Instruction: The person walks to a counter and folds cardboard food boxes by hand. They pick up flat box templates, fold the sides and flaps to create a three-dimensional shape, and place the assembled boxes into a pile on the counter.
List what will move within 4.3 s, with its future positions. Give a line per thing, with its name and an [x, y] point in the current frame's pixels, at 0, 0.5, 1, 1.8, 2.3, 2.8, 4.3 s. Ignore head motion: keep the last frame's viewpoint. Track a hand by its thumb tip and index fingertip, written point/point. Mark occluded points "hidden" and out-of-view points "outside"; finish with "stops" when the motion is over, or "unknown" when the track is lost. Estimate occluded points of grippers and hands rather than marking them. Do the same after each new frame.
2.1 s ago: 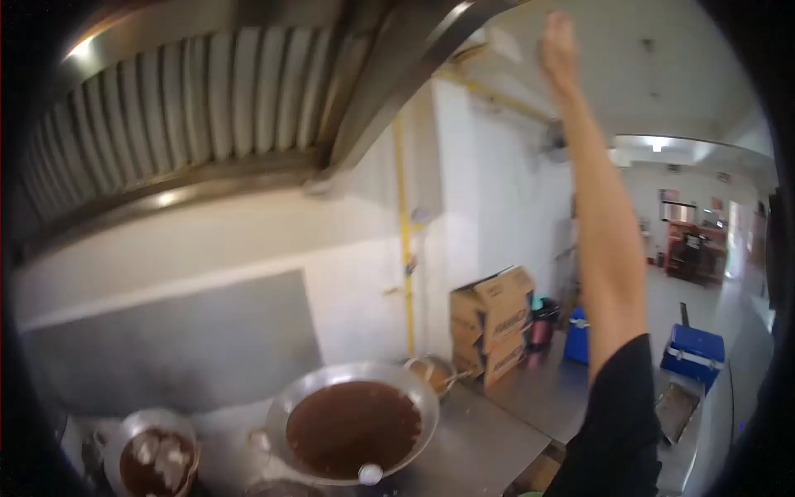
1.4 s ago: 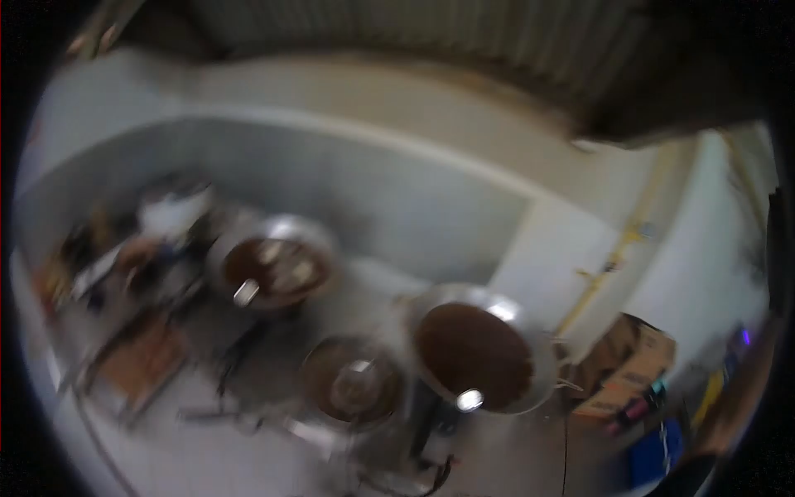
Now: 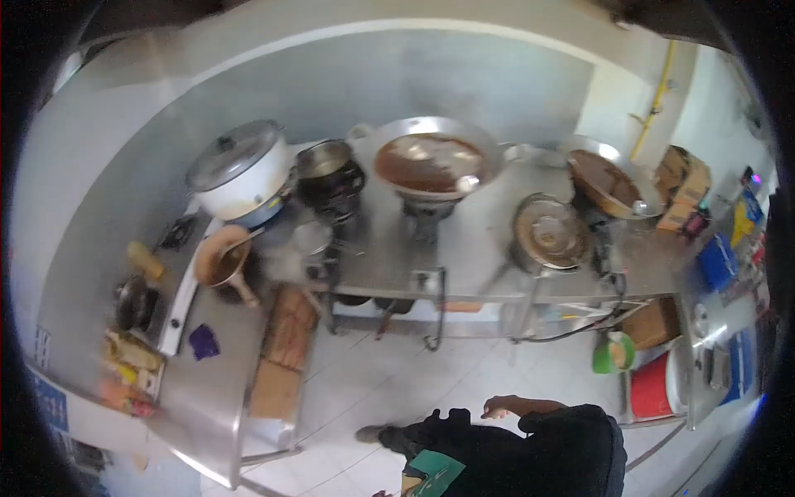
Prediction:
left hand: [352, 458]/[355, 463] outside outside outside [133, 492]/[140, 495] [120, 490]/[128, 494] unknown
right hand: [477, 416]/[486, 415] [298, 427]/[306, 426] [235, 477]/[241, 471] [160, 482]/[162, 478] [130, 460]/[131, 457] [105, 448]/[109, 446] unknown

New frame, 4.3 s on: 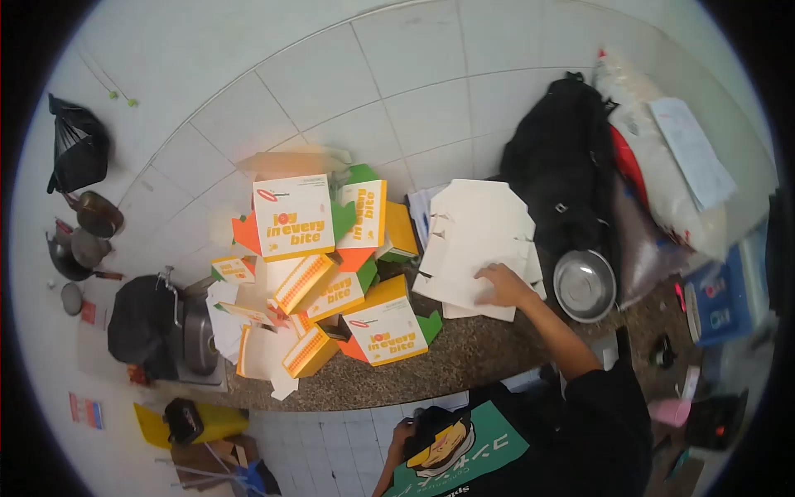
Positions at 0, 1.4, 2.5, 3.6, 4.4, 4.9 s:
printed cardboard food box: [478, 242] [454, 364] [470, 271] [478, 300] [452, 312] [492, 353]
left hand: [418, 414]/[414, 416] [455, 388]/[454, 374] [494, 376]/[488, 320] [472, 351]/[469, 315] [426, 321]/[445, 314] [454, 392]/[473, 364]
right hand: [478, 302]/[475, 278] [517, 395]/[520, 387] [567, 352]/[556, 357] [509, 353]/[511, 331] [533, 386]/[531, 369] [506, 391]/[504, 379]

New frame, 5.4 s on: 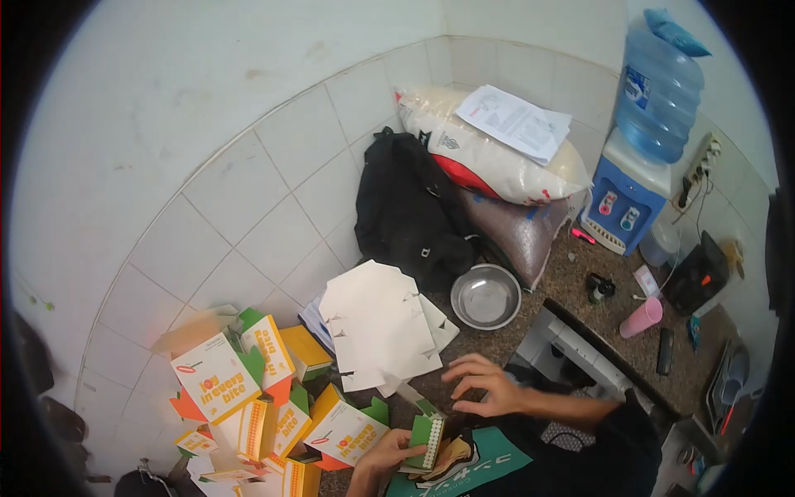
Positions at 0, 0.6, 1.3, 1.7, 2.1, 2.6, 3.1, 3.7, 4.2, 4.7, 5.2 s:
printed cardboard food box: [422, 432] [430, 446] [444, 384] [395, 372] [376, 378] [382, 378] [319, 419] outside [193, 459] stops
printed cardboard food box: [376, 326] [376, 326] [376, 326] [376, 326] [376, 326] [376, 326] [376, 326] [376, 326] [376, 322] [382, 333] [369, 415]
left hand: [427, 444]/[433, 436] [437, 438]/[440, 441] [429, 417]/[414, 393] [388, 394]/[349, 379] [362, 402]/[322, 385] [372, 407]/[337, 389] outside/[274, 461] outside outside/[274, 496] outside [379, 449]/[368, 433]
right hand: [457, 403]/[452, 394] [431, 430]/[434, 427] [440, 428]/[440, 414] [394, 380]/[393, 366] [374, 379]/[379, 374] [383, 381]/[388, 378] [372, 448]/[366, 457] [374, 377]/[358, 367] [395, 379]/[382, 367] [385, 353]/[389, 353] [423, 412]/[409, 419]

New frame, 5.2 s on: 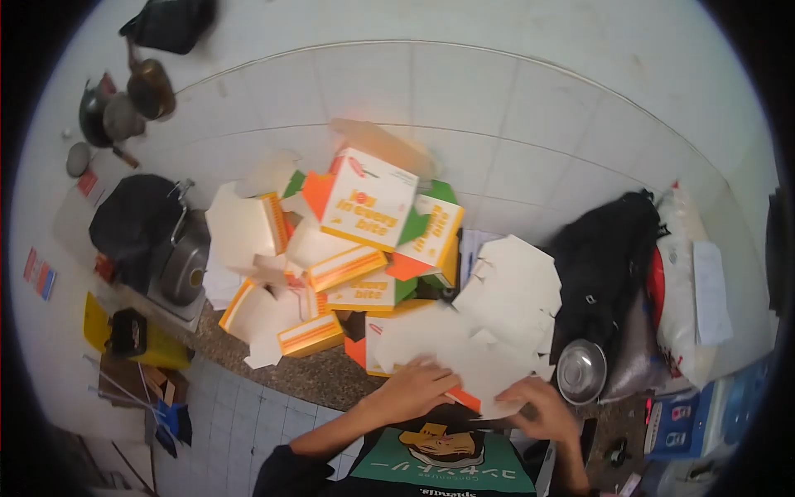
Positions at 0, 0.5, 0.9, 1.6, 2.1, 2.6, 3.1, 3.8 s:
printed cardboard food box: [453, 360] [441, 408] [446, 409] [537, 356] [522, 351] [519, 370] [499, 371] [501, 402]
left hand: [449, 397]/[459, 378] [458, 427]/[455, 429] [458, 417]/[460, 409] [484, 378]/[490, 345] [473, 381]/[477, 347] [482, 386]/[483, 346] [440, 352]/[450, 343] [478, 437]/[487, 426]
right hand: [514, 406]/[505, 402] [469, 428]/[473, 424] [472, 423]/[480, 421] [546, 389]/[545, 362] [526, 392]/[528, 367] [494, 385]/[498, 377] [523, 430]/[524, 386] [493, 431]/[494, 418]

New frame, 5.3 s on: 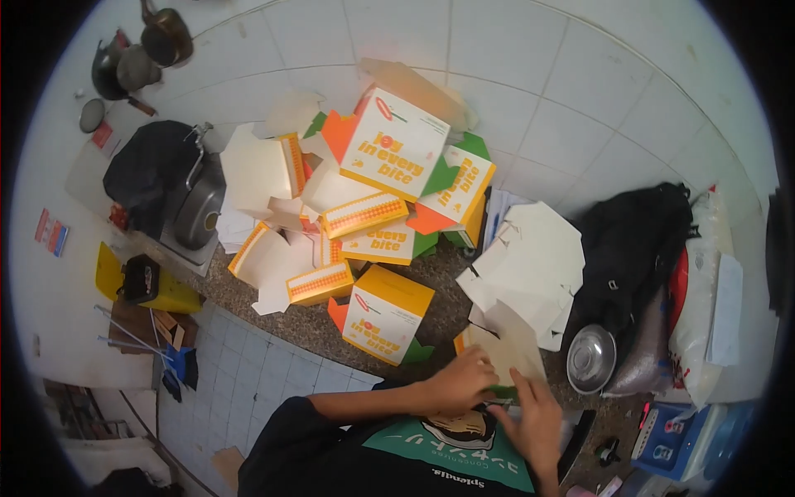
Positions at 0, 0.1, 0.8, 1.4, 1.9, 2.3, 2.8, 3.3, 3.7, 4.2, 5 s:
printed cardboard food box: [503, 358] [510, 350] [540, 321] [524, 321] [505, 308] [392, 246] [267, 216] [262, 128] [284, 112] [292, 115] [292, 115]
printed cardboard food box: [524, 267] [524, 267] [524, 267] [524, 267] [524, 267] [524, 267] [524, 267] [513, 289] [515, 291] [628, 277] [575, 438]
left hand: [489, 394]/[487, 385] [486, 396]/[495, 384] [523, 336]/[521, 294] [506, 340]/[510, 304] [443, 309]/[452, 271] [333, 282]/[345, 264] [243, 224]/[243, 223] [227, 137]/[222, 139] [242, 124]/[237, 124] [442, 338]/[448, 317] [470, 414]/[469, 413]
right hand: [495, 404]/[515, 375] [486, 402]/[501, 383] [553, 331]/[558, 326] [523, 341]/[540, 341] [520, 372]/[513, 369] [542, 347]/[547, 327] [500, 338]/[515, 313] [498, 324]/[504, 312] [519, 307]/[518, 310] [632, 347]/[635, 346] [497, 420]/[506, 409]

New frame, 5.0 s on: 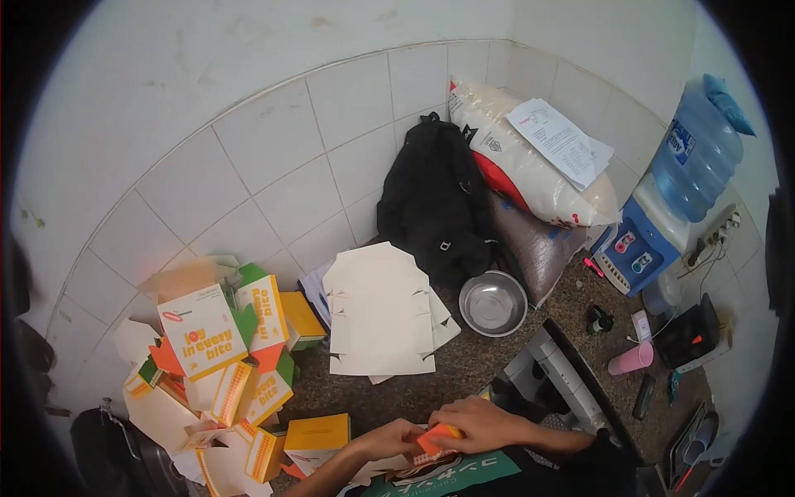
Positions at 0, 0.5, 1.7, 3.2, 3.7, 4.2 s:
printed cardboard food box: [429, 445] [408, 452] [364, 415] [426, 440] outside outside
left hand: [426, 447]/[431, 444] [435, 437]/[441, 438] [406, 372]/[377, 347] [382, 398]/[376, 376] [438, 440]/[442, 437] [428, 432]/[428, 438]
right hand: [437, 440]/[438, 425] [435, 430]/[447, 428] [426, 359]/[430, 351] [457, 415]/[448, 416] [425, 423]/[419, 413] [432, 399]/[434, 390]

